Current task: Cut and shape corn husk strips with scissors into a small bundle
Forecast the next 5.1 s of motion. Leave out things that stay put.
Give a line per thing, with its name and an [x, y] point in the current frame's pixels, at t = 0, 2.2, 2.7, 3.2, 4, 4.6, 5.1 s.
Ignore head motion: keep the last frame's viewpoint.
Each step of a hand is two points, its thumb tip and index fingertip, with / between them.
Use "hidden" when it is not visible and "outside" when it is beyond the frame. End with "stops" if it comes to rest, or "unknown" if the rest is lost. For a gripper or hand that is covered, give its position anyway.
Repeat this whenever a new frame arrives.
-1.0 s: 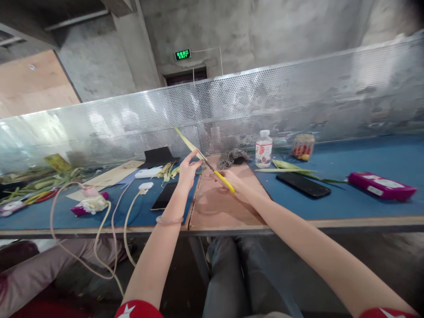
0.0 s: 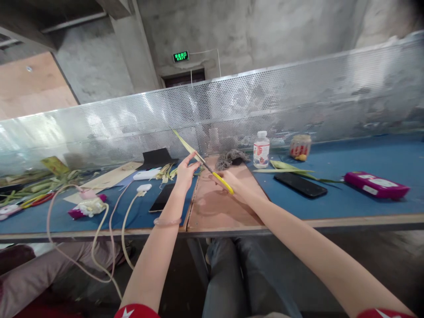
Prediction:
scissors with yellow and red handles: [215, 175] [218, 175] [226, 184] [229, 188] stops
pale green corn husk: [188, 147] [183, 153] [208, 156] [213, 159] [214, 161] stops
left hand: [201, 163]/[196, 152] [194, 163]/[185, 149] [209, 176]/[211, 157] [210, 179]/[215, 162] [214, 175]/[216, 163] [212, 174]/[210, 172] [212, 175]/[211, 175]
right hand: [212, 177]/[213, 181] [213, 176]/[215, 175] [222, 180]/[225, 175] unknown

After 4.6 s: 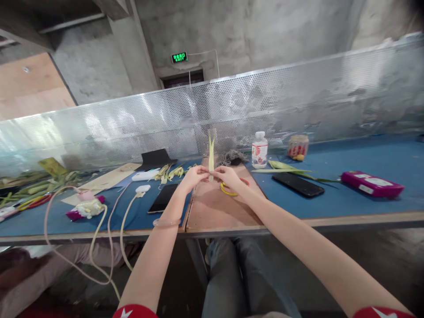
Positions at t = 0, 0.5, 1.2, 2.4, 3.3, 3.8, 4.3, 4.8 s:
pale green corn husk: [211, 162] [212, 164] [213, 166] [213, 169] [213, 169] [214, 174] stops
left hand: [210, 175]/[209, 173] [211, 176]/[210, 175] [211, 178]/[211, 177] [212, 177]/[212, 180] [213, 177]/[215, 179] [212, 181]/[216, 183] [211, 180]/[211, 184] [210, 180]/[212, 184]

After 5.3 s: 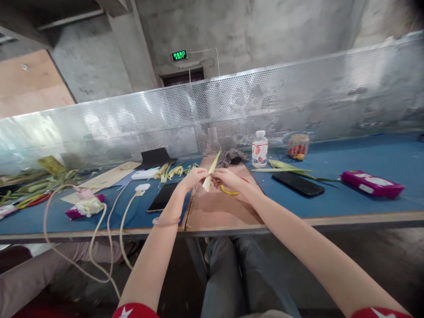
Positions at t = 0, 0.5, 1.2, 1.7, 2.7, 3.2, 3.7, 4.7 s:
left hand: [209, 175]/[207, 181] [212, 176]/[209, 181] [212, 174]/[210, 178] [212, 173]/[212, 176] stops
right hand: [208, 172]/[206, 176] [209, 171]/[208, 172] [207, 173]/[206, 170] [205, 173]/[203, 170] stops

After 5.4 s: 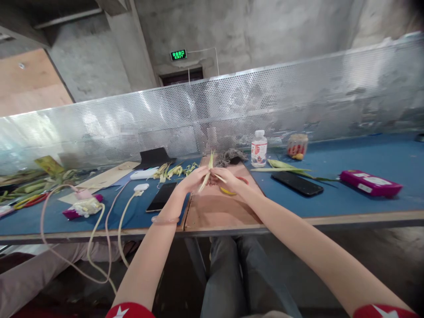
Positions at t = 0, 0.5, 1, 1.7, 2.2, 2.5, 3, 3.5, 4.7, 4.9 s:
pale green corn husk: [210, 171] [210, 178] [210, 175] [210, 178] [211, 173] [210, 178] [210, 181] [210, 179] [212, 182] [212, 183]

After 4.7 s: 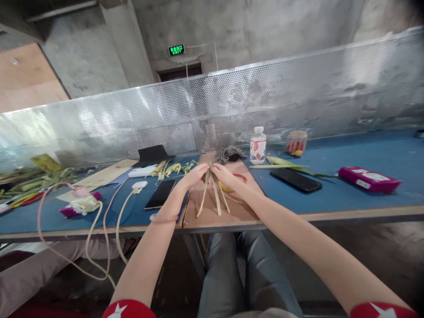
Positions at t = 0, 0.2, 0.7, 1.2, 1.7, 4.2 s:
pale green corn husk: [210, 179] [210, 180] [209, 179] [209, 181] [210, 182] [203, 195]
left hand: [211, 168]/[210, 173] [211, 168]/[210, 173] [211, 167]/[211, 171] [210, 168]/[211, 172] [209, 166]/[212, 171] [212, 185]/[209, 186]
right hand: [206, 165]/[204, 163] [205, 164]/[203, 163] [207, 165]/[204, 164] [206, 165]/[203, 164] [206, 165]/[204, 165] [206, 173]/[206, 173]

